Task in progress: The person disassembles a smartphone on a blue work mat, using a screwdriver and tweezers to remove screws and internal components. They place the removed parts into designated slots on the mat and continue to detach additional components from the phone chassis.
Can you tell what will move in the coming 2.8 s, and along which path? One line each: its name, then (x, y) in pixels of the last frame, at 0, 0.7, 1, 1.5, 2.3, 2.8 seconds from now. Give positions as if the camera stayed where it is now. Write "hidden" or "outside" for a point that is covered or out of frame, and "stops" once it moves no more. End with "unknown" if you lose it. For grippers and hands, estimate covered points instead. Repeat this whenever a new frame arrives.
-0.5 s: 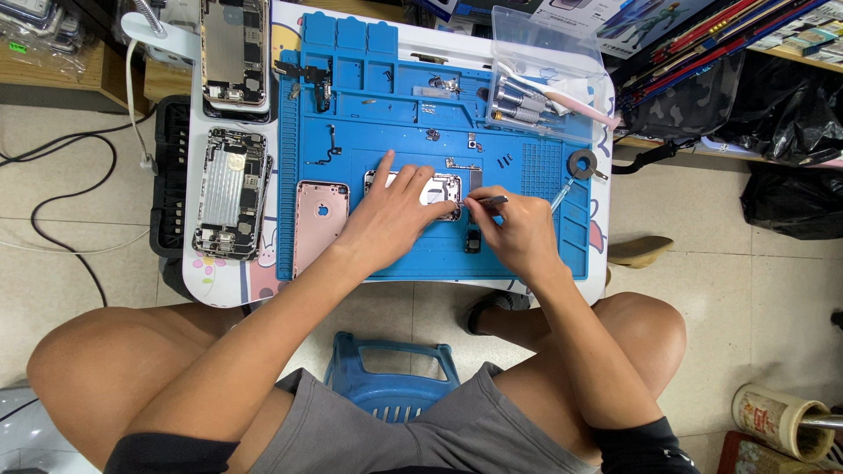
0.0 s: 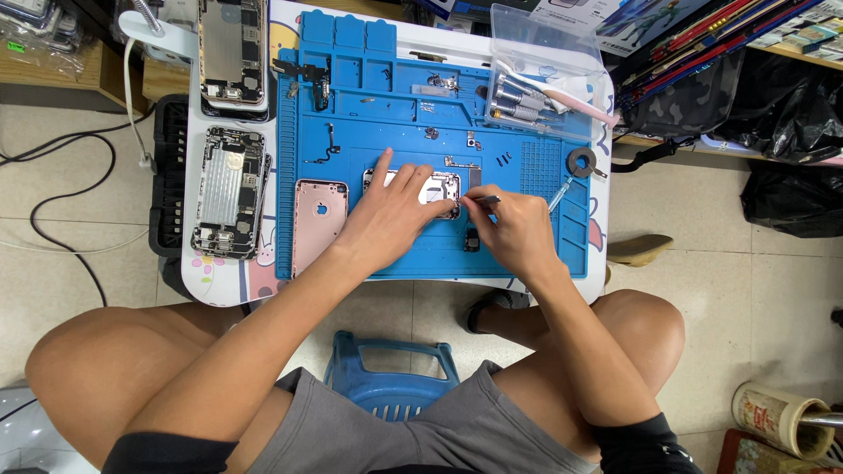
dark metal tweezers: (482, 199) (491, 202) (499, 193) (507, 189) (491, 198) (492, 198)

